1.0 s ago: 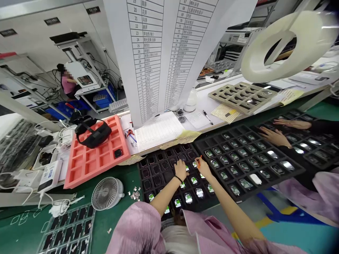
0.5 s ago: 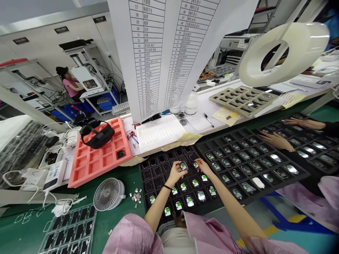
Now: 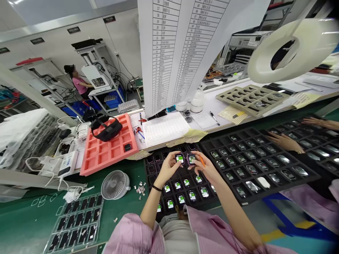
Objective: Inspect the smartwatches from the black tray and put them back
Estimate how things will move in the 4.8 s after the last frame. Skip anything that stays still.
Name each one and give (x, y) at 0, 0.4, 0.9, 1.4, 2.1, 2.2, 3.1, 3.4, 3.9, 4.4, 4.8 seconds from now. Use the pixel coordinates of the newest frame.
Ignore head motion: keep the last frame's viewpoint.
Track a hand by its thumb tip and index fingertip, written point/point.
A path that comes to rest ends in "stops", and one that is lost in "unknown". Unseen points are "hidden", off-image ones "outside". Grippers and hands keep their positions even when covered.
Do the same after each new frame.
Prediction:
purple smartwatch: (180, 159) (177, 164) (173, 167) (173, 167) (174, 168) (174, 168) (172, 167) (163, 173) (167, 164) stops
purple smartwatch: (192, 159) (190, 166) (186, 168) (186, 167) (188, 168) (188, 168) (190, 165) (188, 164) (187, 164) (185, 166) (185, 166)
orange stick tool: (201, 160) (201, 164) (200, 168) (200, 166) (202, 167) (203, 167) (204, 168) (202, 167) (200, 166) stops
left hand: (183, 161)/(181, 153) (178, 162)/(179, 157) (177, 168)/(175, 160) (173, 165)/(174, 159) (171, 166)/(174, 158) (171, 167)/(173, 158) (173, 172)/(172, 158) (164, 185)/(163, 158) (171, 171)/(167, 156) (167, 167)/(167, 156) (166, 166)/(167, 155)
right hand: (193, 159)/(190, 152) (190, 164)/(189, 158) (187, 170)/(185, 160) (190, 166)/(186, 159) (190, 166)/(187, 160) (192, 165)/(187, 160) (189, 174)/(190, 158) (189, 168)/(188, 157) (188, 168)/(185, 157) (186, 167)/(185, 160) (186, 169)/(184, 158)

